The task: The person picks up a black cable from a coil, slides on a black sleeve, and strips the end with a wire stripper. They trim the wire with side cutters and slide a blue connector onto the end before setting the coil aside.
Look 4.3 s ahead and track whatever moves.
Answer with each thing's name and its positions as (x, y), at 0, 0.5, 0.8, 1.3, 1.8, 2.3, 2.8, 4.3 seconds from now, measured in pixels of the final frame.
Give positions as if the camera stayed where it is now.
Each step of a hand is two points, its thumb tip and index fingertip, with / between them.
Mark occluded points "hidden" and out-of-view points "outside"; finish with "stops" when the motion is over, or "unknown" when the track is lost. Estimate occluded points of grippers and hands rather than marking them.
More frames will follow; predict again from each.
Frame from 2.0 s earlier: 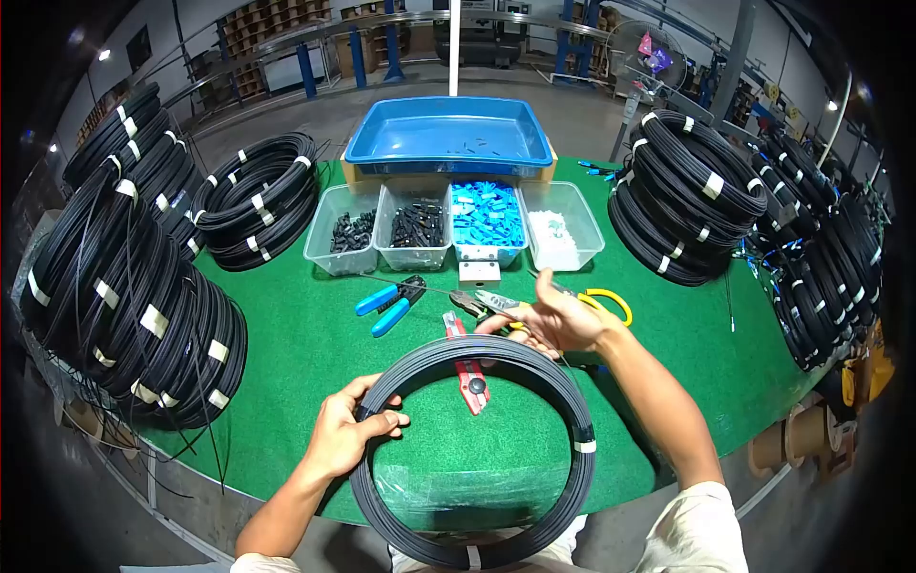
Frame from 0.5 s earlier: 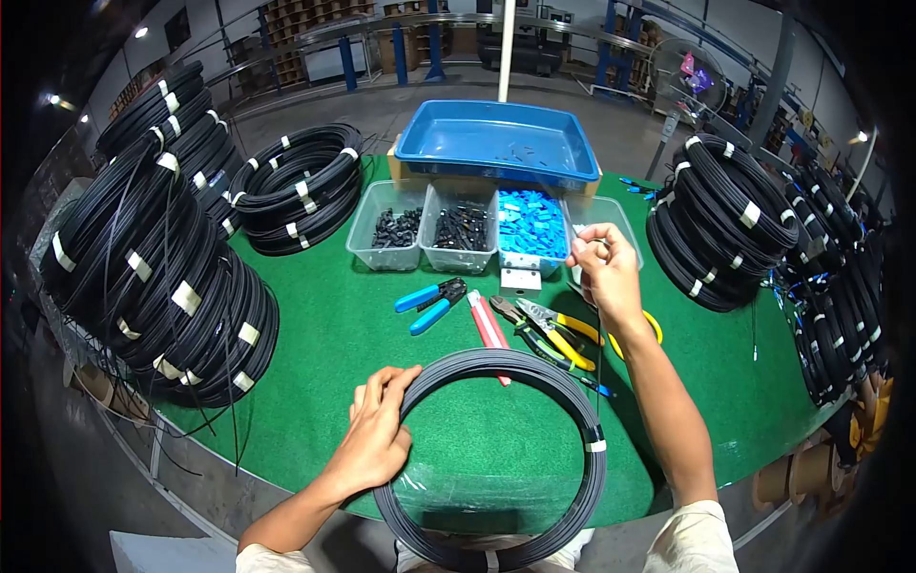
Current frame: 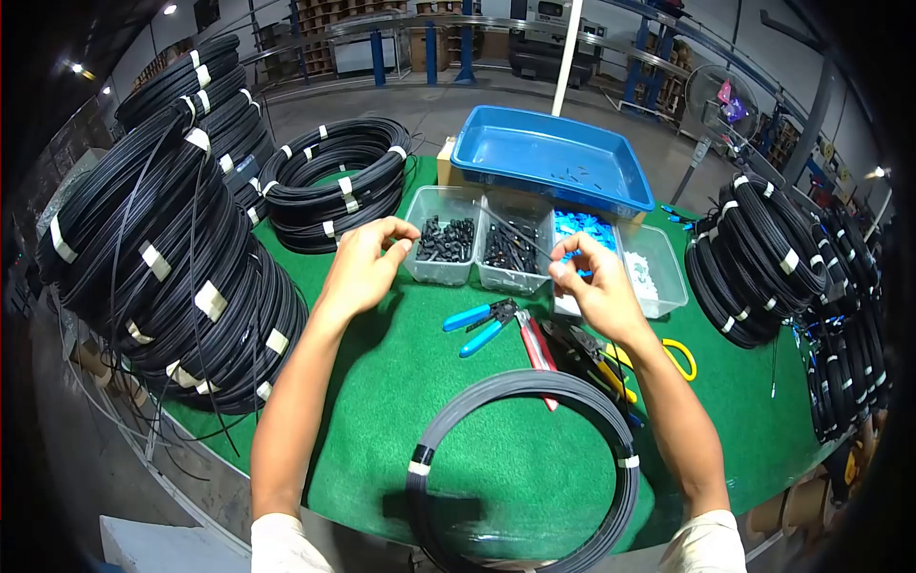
coiled black cable: (522, 476) (517, 454) (519, 447) (523, 455) (533, 474) (552, 489) (560, 482) (570, 480)
small black sleeve: hidden hidden hidden (452, 221) (531, 275) (582, 313) (591, 321) (599, 329)
left hand: (405, 244)/(410, 231) (444, 243)/(454, 229) (436, 232)/(450, 227) (448, 228)/(456, 214) (525, 281)/(528, 260) (574, 319)/(577, 297) (581, 329)/(587, 304) (585, 334)/(596, 319)
right hand: (553, 267)/(558, 263) (496, 267)/(499, 263) (500, 278)/(503, 275) (525, 276)/(528, 273) (610, 305)/(613, 303) (646, 333)/(647, 338) (645, 335)/(646, 335) (652, 339)/(652, 339)

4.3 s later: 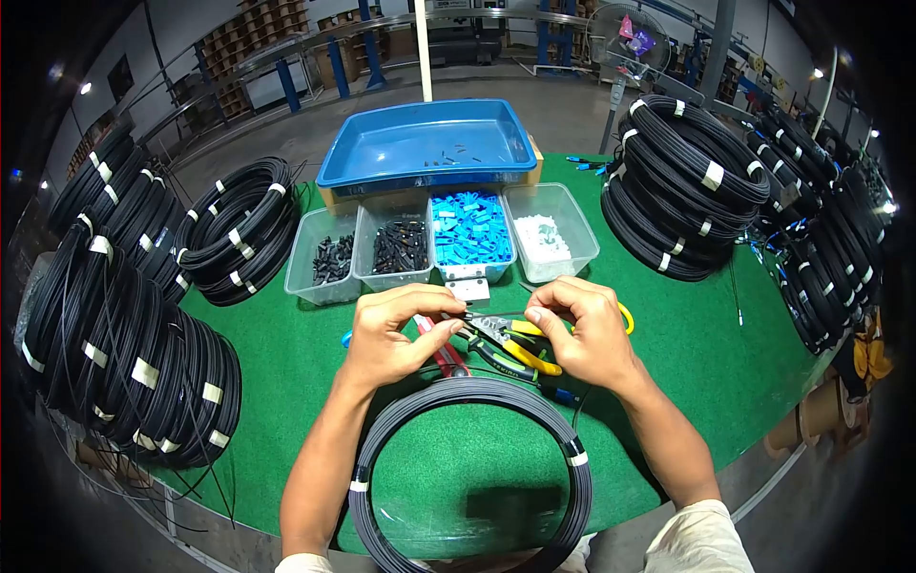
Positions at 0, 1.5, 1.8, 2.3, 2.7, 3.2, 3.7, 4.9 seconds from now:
coiled black cable: (469, 478) (422, 501) (425, 500) (445, 497) (469, 484) stops
blue-handled wire stripper: (346, 340) (346, 340) (333, 347) (478, 252) (553, 253) (552, 252) (546, 257) (537, 267)
left hand: (453, 323)/(456, 306) (370, 295)/(382, 282) (384, 300)/(398, 286) (438, 329)/(445, 319) (464, 328)/(468, 323) (470, 334)/(471, 325) (468, 330)/(466, 319) (471, 330)/(470, 315)
right hand: (534, 312)/(536, 311) (392, 331)/(383, 312) (362, 324)/(345, 299) (504, 217)/(476, 217) (581, 214)/(552, 229) (577, 221)/(544, 231) (569, 226)/(539, 235) (555, 255)/(552, 230)

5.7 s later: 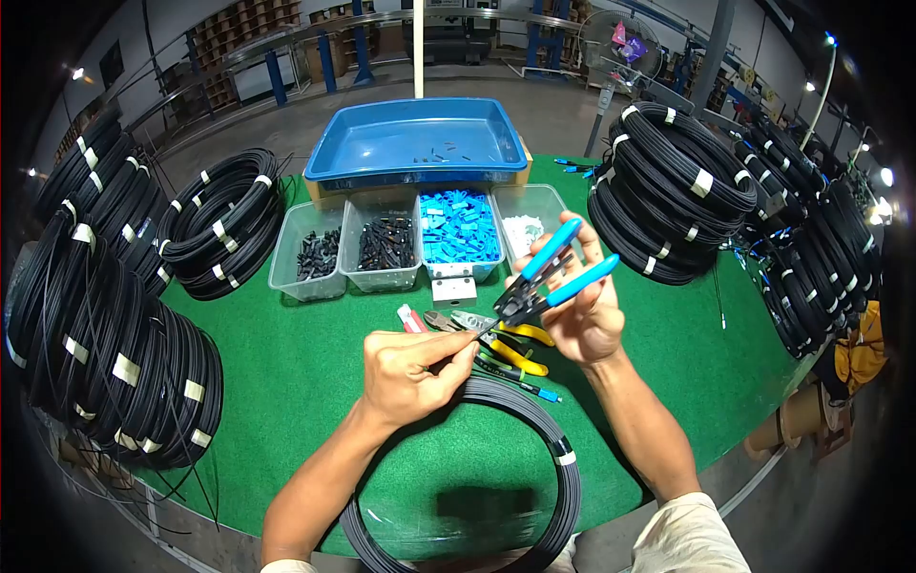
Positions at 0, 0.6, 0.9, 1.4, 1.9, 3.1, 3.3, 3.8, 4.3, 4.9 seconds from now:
coiled black cable: (459, 480) (459, 479) (459, 479) (459, 481) (458, 480) (458, 481) (457, 482) (456, 482) (436, 495) (411, 502)
blue-handled wire stripper: (551, 278) (547, 282) (547, 281) (542, 284) (543, 283) (530, 300) (550, 280) (606, 240) (391, 310) (298, 362)
left hand: (471, 345)/(473, 331) (472, 346)/(475, 333) (472, 345)/(474, 333) (471, 346)/(476, 333) (471, 347)/(475, 334) (469, 346)/(471, 335) (467, 346)/(471, 335) (465, 343)/(464, 331) (428, 362)/(437, 358) (442, 380)/(453, 369)
right hand: (596, 291)/(564, 216) (593, 298)/(560, 214) (593, 295)/(559, 215) (592, 296)/(553, 217) (593, 290)/(554, 217) (560, 313)/(541, 218) (581, 296)/(563, 213) (632, 231)/(624, 194) (418, 332)/(393, 265) (342, 354)/(294, 327)

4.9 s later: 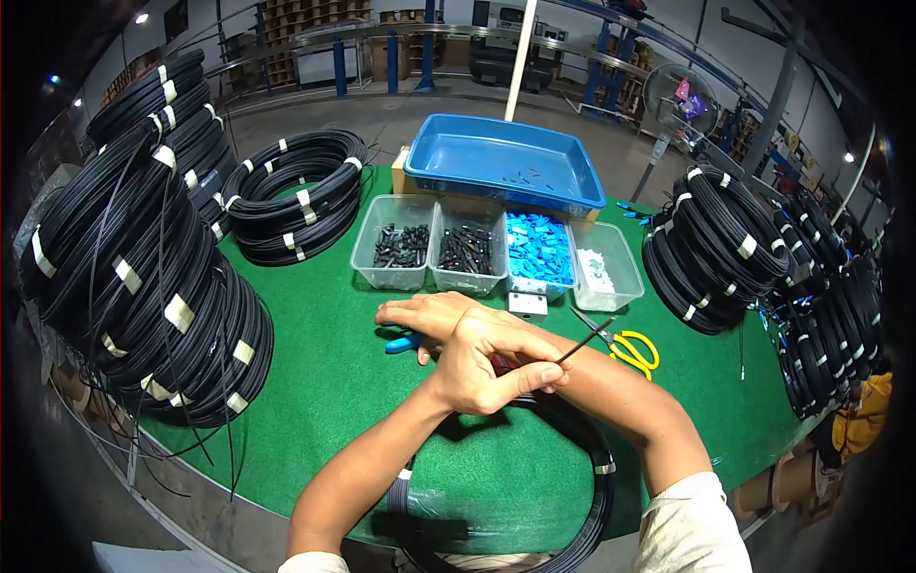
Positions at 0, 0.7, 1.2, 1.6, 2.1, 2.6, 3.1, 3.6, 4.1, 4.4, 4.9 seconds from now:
coiled black cable: (499, 484) (524, 480) (535, 472) (538, 473) (534, 474) (526, 475) (525, 478) (524, 475) stops
blue-handled wire stripper: (405, 341) (454, 329) stops
green-and-black side cutters: (604, 358) (604, 358) (604, 358) (604, 358) (604, 358) (571, 353) (571, 344) (622, 310) (635, 296) (649, 303) (599, 316)
left hand: (549, 374)/(559, 366) (534, 343)/(536, 337) (539, 356)/(542, 350) (556, 365)/(559, 356) (556, 367)/(558, 359) (529, 326)/(528, 327) (531, 328)/(530, 329) (528, 322)/(530, 319) (529, 321)/(531, 320) (533, 319)/(534, 317) (520, 307)/(522, 302)
right hand: (421, 344)/(385, 309) (604, 328)/(592, 303) (593, 344)/(590, 343) (588, 359)/(582, 358) (580, 364)/(578, 362) (557, 387)/(563, 360) (551, 353)/(564, 357) (624, 323)/(594, 307) (642, 322)/(619, 293) (633, 333)/(611, 294) (586, 368)/(579, 341)

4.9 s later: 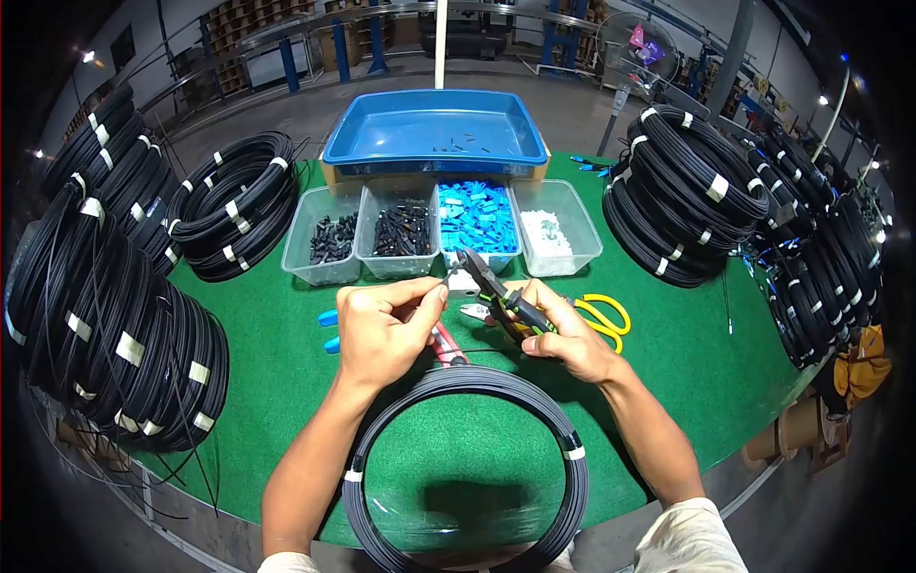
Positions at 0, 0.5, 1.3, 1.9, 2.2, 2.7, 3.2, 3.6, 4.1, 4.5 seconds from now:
coiled black cable: (465, 470) (466, 470) (467, 470) (467, 472) (472, 477) (468, 479) (457, 468) (456, 483) (484, 492) (473, 479)
green-and-black side cutters: (504, 298) (503, 301) (502, 304) (514, 303) (614, 235) (528, 156) (502, 118) (494, 274) (478, 336) (489, 346)
yellow-handled stripping pliers: (484, 314) (484, 314) (484, 314) (484, 314) (484, 314) (484, 314) (484, 314) (484, 314) (484, 314) (517, 321)
left hand: (439, 290)/(442, 284) (443, 294)/(446, 289) (445, 296)/(448, 292) (448, 300)/(451, 301) (425, 287)/(432, 285) (430, 230)/(442, 235) (433, 217)/(444, 224) (392, 297)/(411, 298) (448, 329)/(455, 324) (452, 305)/(455, 304)
right hand: (527, 350)/(516, 319) (521, 350)/(526, 324) (524, 351)/(528, 328) (548, 329)/(533, 304) (629, 275)/(599, 230) (535, 158)/(533, 161) (512, 111)/(509, 119) (521, 288)/(516, 283) (478, 361)/(477, 327) (525, 328)/(522, 310)

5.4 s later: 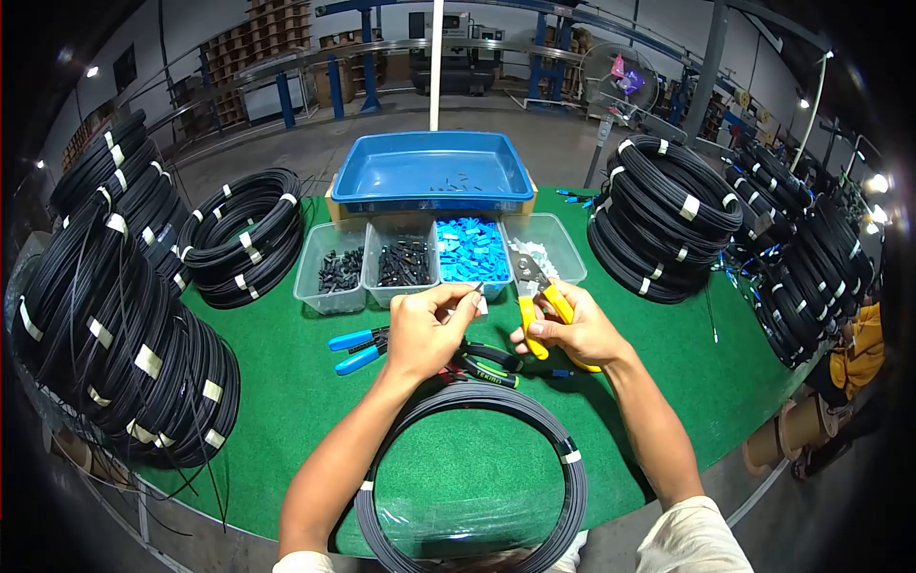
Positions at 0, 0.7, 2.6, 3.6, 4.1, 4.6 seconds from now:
yellow-handled stripping pliers: (544, 304) (520, 322) stops
right hand: (527, 327)/(539, 313) (527, 349)/(533, 342) (535, 346)/(520, 338) (527, 350)/(534, 342) stops

